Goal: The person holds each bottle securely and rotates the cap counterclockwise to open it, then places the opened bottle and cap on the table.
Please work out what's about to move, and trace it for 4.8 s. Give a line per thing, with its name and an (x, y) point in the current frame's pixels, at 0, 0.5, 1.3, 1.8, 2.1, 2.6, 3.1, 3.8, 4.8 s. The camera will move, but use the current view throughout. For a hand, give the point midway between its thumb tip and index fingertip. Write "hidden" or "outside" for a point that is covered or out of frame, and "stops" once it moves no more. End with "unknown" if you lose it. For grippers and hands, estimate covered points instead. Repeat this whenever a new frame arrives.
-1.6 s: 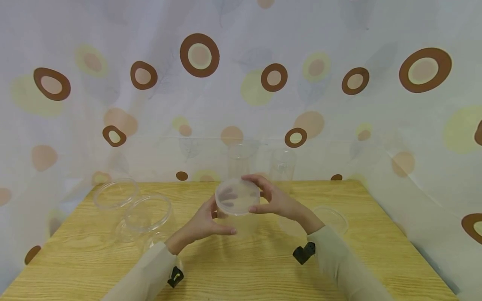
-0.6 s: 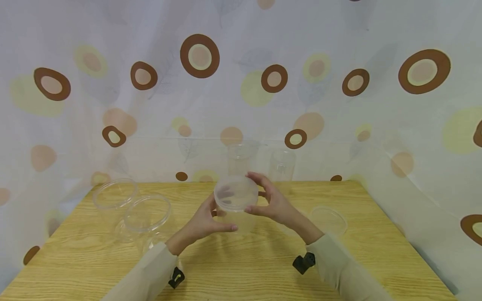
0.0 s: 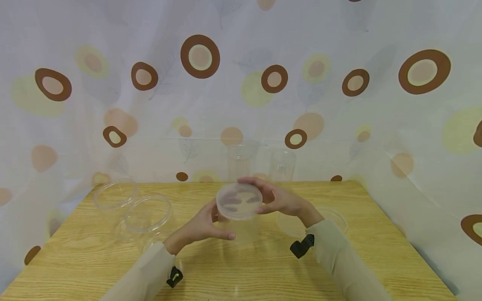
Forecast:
wide clear plastic jar: (237, 223) (234, 219) (234, 222) (236, 223) (236, 223) (230, 217) (218, 208) (208, 206) (203, 205)
wide frosted plastic lid: (239, 201) (235, 196) (236, 199) (237, 199) (238, 194) (252, 176) (260, 186) (262, 209) (259, 219)
left hand: (242, 211) (239, 207) (239, 209) (239, 210) (241, 210) (233, 204) (221, 199) (210, 198) (205, 200)
right hand: (252, 193) (253, 190) (249, 192) (250, 190) (252, 186) (266, 173) (272, 181) (269, 199) (257, 211)

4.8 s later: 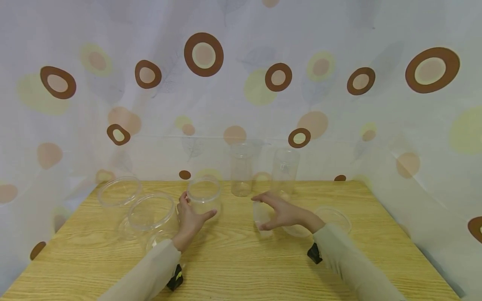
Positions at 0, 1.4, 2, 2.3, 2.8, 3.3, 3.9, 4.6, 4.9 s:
wide frosted plastic lid: (262, 218) (262, 230) stops
left hand: (208, 199) (207, 191) (219, 179) (227, 174) (237, 169) (240, 165) (242, 165) stops
right hand: (260, 210) (255, 225) (258, 192) (259, 171) (260, 150) (256, 146) (253, 149) stops

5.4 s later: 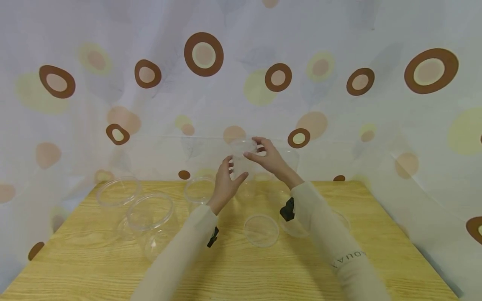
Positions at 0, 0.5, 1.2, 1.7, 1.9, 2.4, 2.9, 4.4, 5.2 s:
tall narrow clear jar: (243, 174) (246, 181) (246, 202) (245, 208) (244, 210) (243, 214) stops
small clear plastic lid: (244, 147) (248, 154) (249, 170) (248, 175) (247, 178) (245, 182) (246, 186) (243, 182) (242, 184)
left hand: (245, 163) (247, 170) (249, 190) (249, 197) (249, 199) (249, 205) (250, 206) (246, 205) (246, 207)
right hand: (254, 146) (257, 152) (258, 168) (256, 174) (254, 176) (251, 179) (252, 182) (252, 180) (253, 179)

